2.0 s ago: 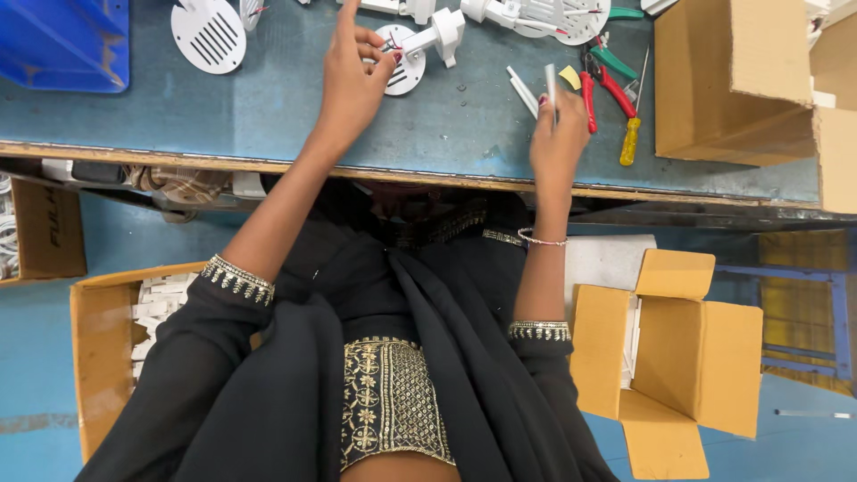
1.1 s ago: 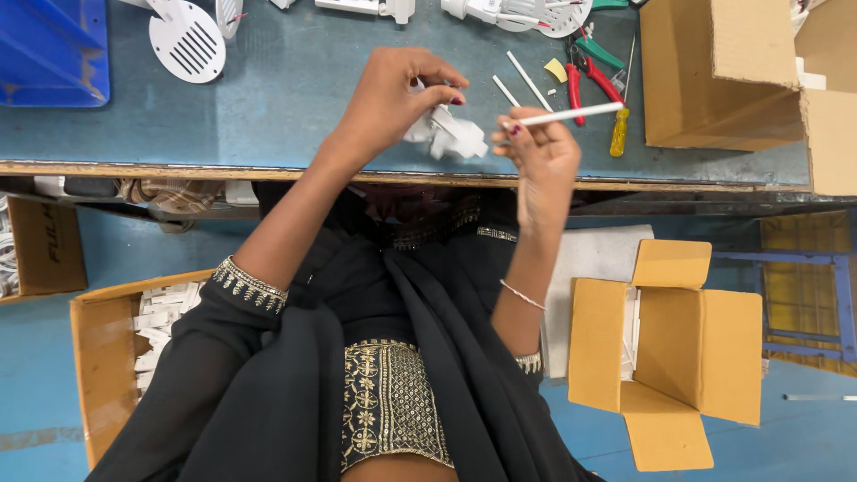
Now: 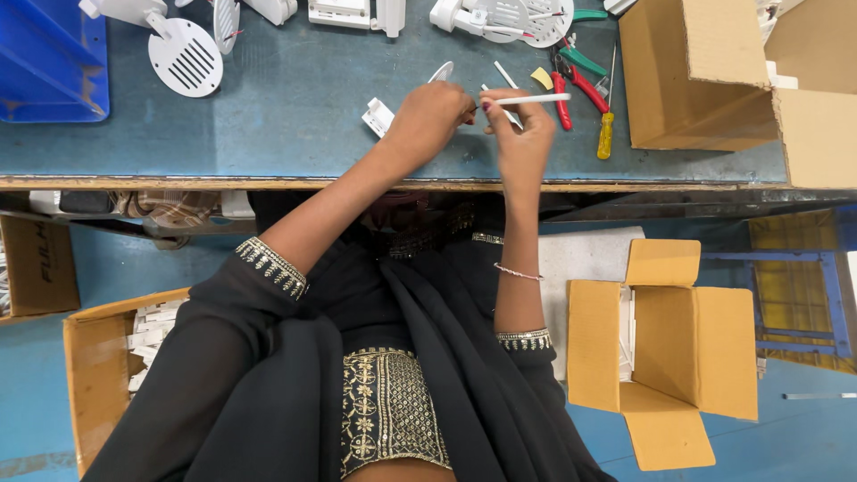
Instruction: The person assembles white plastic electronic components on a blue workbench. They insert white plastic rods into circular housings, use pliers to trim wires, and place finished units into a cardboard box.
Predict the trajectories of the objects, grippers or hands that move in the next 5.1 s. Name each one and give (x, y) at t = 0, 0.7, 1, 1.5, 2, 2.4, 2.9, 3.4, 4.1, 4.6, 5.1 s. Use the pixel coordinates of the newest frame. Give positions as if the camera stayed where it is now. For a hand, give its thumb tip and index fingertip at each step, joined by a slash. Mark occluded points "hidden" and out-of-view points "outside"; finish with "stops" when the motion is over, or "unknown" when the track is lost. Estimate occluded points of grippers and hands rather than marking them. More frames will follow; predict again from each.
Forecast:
white lamp housing with round slotted plate: (404, 103) (404, 101) (405, 101) (404, 101) (404, 101) (402, 105) (416, 112) (427, 109) (428, 114) (425, 115) (424, 106)
white plastic rod: (526, 99) (536, 96) (534, 98) (523, 96) (513, 108) (512, 102) (502, 87) (493, 113) (486, 115) (473, 107) (467, 97)
left hand: (468, 116)/(463, 119) (464, 121)/(458, 116) (461, 120)/(458, 118) (462, 120)/(459, 116) (461, 113)/(465, 88) (454, 111)/(460, 84) (448, 120)/(444, 118) (439, 104)/(453, 70) (450, 89)/(454, 90) (437, 94)/(448, 84) (427, 91)/(440, 79)
right hand: (487, 101)/(487, 96) (496, 103)/(493, 105) (492, 104)/(490, 106) (479, 107)/(481, 111) (472, 115)/(468, 110) (470, 113)/(471, 113) (464, 104)/(464, 108) (452, 117)/(449, 115) (455, 122)/(454, 117) (455, 111)/(452, 109) (463, 98)/(458, 100)

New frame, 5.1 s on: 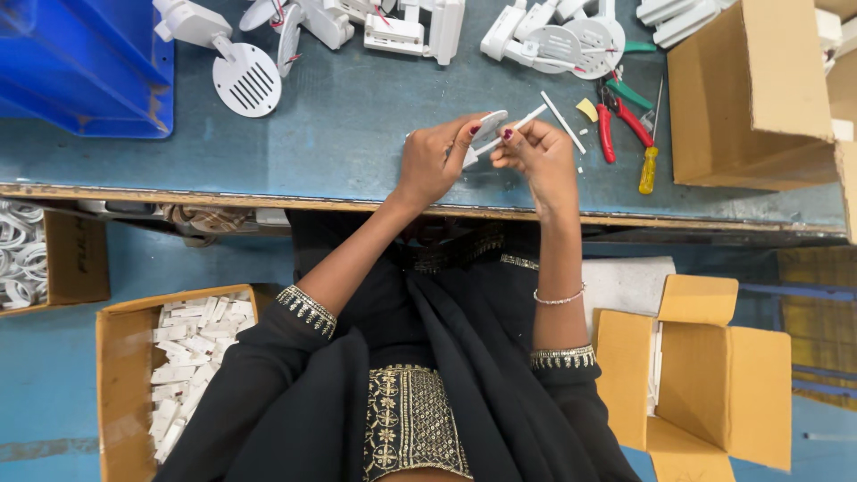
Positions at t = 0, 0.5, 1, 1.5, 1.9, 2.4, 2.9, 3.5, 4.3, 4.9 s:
white plastic rod: (512, 129) (514, 130) (513, 145) (516, 145) (514, 132) (506, 131) (504, 143) (498, 148) stops
left hand: (477, 124)/(489, 112) (474, 124)/(487, 114) (474, 125)/(485, 117) (474, 127)/(485, 120) (476, 128)/(486, 122) (474, 129)/(486, 122) (474, 130)/(483, 124) (471, 129)/(481, 123) (470, 129)/(478, 124) (469, 129)/(474, 125)
right hand: (508, 130)/(502, 131) (491, 142)/(490, 137) (491, 156)/(485, 146) (491, 150)/(488, 141) (490, 142)/(486, 146) (483, 149)/(481, 150) (498, 144)/(494, 141) (482, 153)/(480, 153) stops

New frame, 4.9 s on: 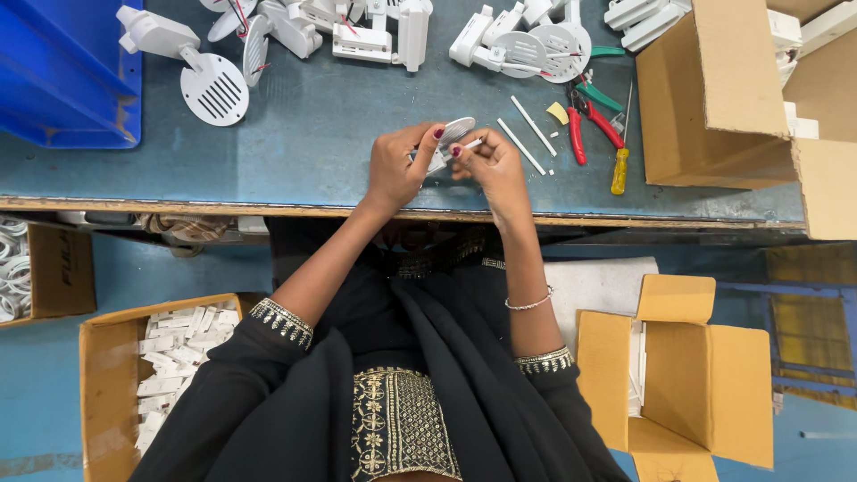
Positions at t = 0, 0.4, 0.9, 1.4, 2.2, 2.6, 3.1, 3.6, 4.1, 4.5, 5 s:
white lamp housing with round slotted plate: (441, 145) (442, 144) (443, 144) (445, 144) (445, 147) (445, 146) (445, 146) (444, 145) (447, 147) (437, 159) (455, 160)
white plastic rod: (466, 147) (463, 150) (463, 148) (464, 146) (463, 148) (464, 148) (465, 152) (463, 151) (461, 147) (473, 162) (471, 177)
left hand: (439, 130)/(446, 125) (440, 130)/(445, 127) (441, 129)/(447, 127) (442, 131)/(447, 127) (443, 131)/(447, 128) (443, 131)/(447, 128) (443, 130)/(448, 129) (443, 131)/(447, 128) (444, 131)/(448, 131) (463, 163)/(484, 143) (469, 155)/(462, 155)
right hand: (455, 148)/(457, 150) (453, 154)/(454, 151) (458, 152)/(452, 142) (450, 151)/(450, 153) (450, 152)/(454, 162) (455, 148)/(459, 160) (457, 154)/(451, 148) (466, 151)/(460, 144) (455, 143)/(457, 156) (474, 153)/(468, 146) (477, 174)/(472, 167)

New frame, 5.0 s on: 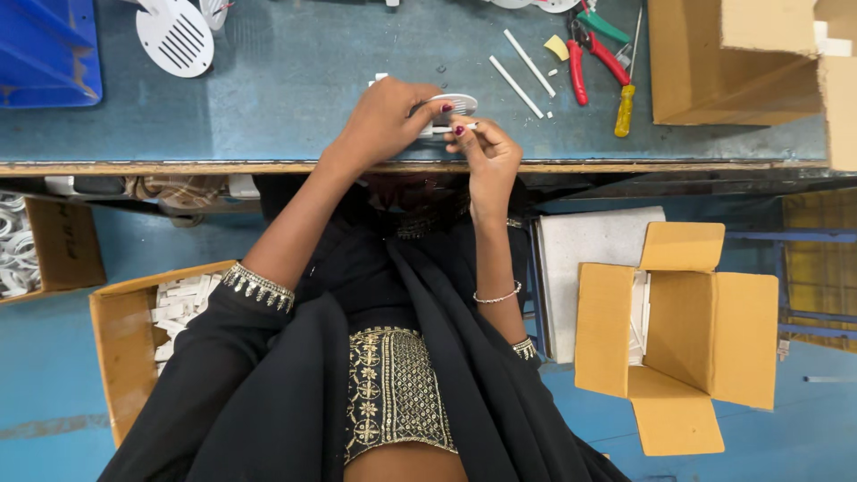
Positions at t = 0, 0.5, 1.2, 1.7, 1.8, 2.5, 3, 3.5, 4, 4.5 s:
white lamp housing with round slotted plate: (434, 110) (433, 112) (411, 123) stops
white plastic rod: (453, 129) (457, 125) (507, 164) (464, 131) (461, 131) (456, 115) (459, 117) (464, 124) (466, 125) (472, 118)
red-handled cutting pliers: (588, 59) (588, 59) (588, 59) (588, 59) (581, 53) (541, 138) (490, 177) (492, 173) (505, 162) (506, 162)
left hand: (447, 102)/(442, 104) (444, 105)/(433, 114) (483, 148)/(492, 123) (469, 129)/(475, 133) (464, 128)/(472, 133) (457, 111)/(461, 121) (465, 115)/(461, 124) (470, 122)/(466, 131) (479, 123)/(473, 133) (476, 114)/(474, 129)
right hand: (459, 124)/(453, 118) (468, 119)/(461, 111) (544, 145)/(547, 139) (569, 85)/(611, 48) (566, 85)/(606, 50) (551, 154)/(524, 125) (493, 190)/(468, 172) (486, 181)/(473, 176) (483, 169)/(497, 185) (484, 170)/(490, 175)

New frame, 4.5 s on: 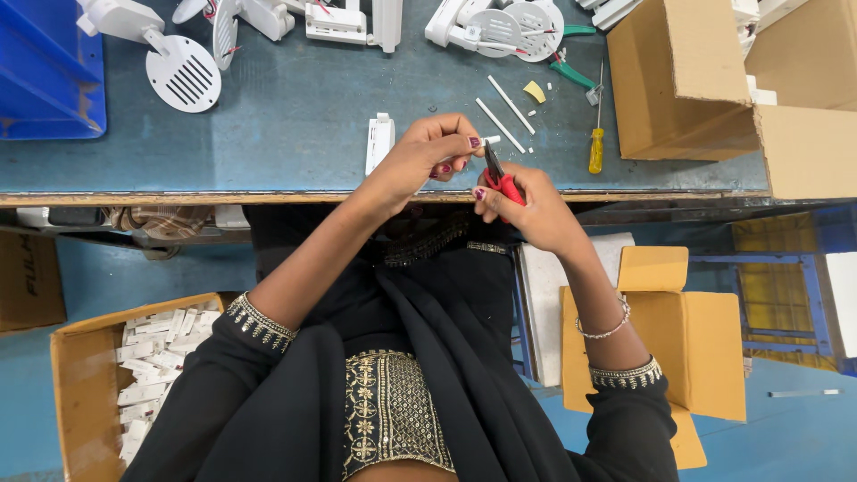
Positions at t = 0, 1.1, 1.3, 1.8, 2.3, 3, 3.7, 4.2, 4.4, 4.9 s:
white lamp housing with round slotted plate: (411, 146) (411, 146) (411, 146) (427, 155) (428, 153) (422, 152) (418, 154) (427, 143) stops
white plastic rod: (469, 145) (457, 142) (494, 148) (512, 140) (509, 141) (492, 153) (467, 159) (459, 151) (458, 146) (453, 137)
red-handled cutting pliers: (502, 182) (559, 112) stops
left hand: (472, 141)/(471, 154) (469, 109)/(468, 109) (492, 138)/(487, 119) (457, 185)/(451, 181) (455, 181)/(453, 180) (455, 178)/(451, 171) (444, 142)/(465, 142) (420, 143)/(450, 115) (416, 144)/(450, 115) (423, 136)/(444, 114)
right hand: (479, 191)/(483, 197) (480, 154)/(470, 144) (486, 166)/(481, 161) (494, 156)/(496, 144) (488, 155)/(492, 148) (472, 167)/(477, 157) (443, 156)/(439, 162) (449, 150)/(445, 149) (442, 145)/(440, 146) (437, 139)/(435, 138)

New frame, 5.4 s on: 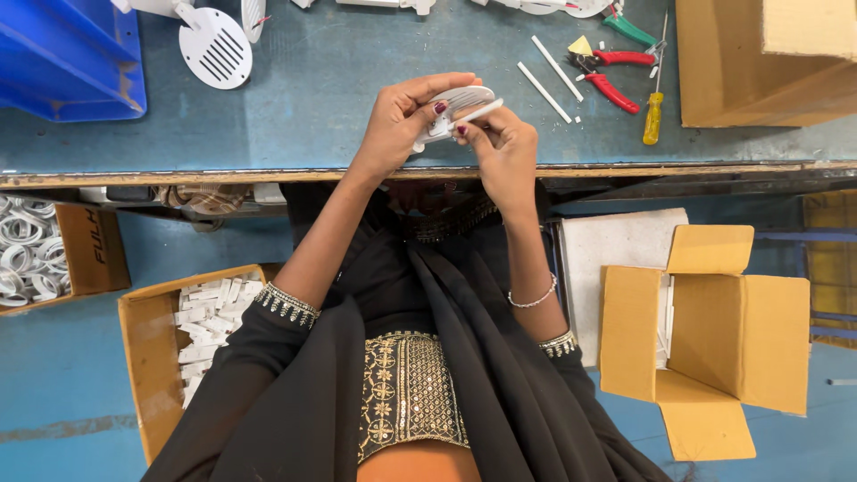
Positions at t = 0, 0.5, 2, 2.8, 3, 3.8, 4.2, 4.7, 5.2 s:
white lamp housing with round slotted plate: (450, 111) (450, 112) (442, 112) (446, 112) (445, 111) (531, 14) (509, 6) stops
white plastic rod: (475, 114) (474, 114) (459, 124) (461, 121) (458, 124) hidden hidden hidden hidden
white plastic rod: (557, 68) (557, 68) (557, 68) (557, 68) (557, 68) (558, 73) (609, 51) (649, 57) (552, 73)
white lamp housing with round slotted plate: outside outside outside outside outside outside outside (402, 58) (361, 81)
left hand: (448, 105)/(469, 77) (446, 103)/(470, 80) (437, 107)/(464, 86) (442, 108)/(467, 87) (441, 108)/(469, 90) outside outside (360, 78)/(390, 56) (428, 99)/(432, 62)
right hand: (461, 123)/(457, 119) (450, 126)/(446, 141) (444, 125)/(444, 127) (454, 122)/(455, 126) (450, 124)/(452, 128) (570, 101)/(576, 95) (603, 91)/(603, 89) (626, 98)/(630, 86) (523, 100)/(524, 86)

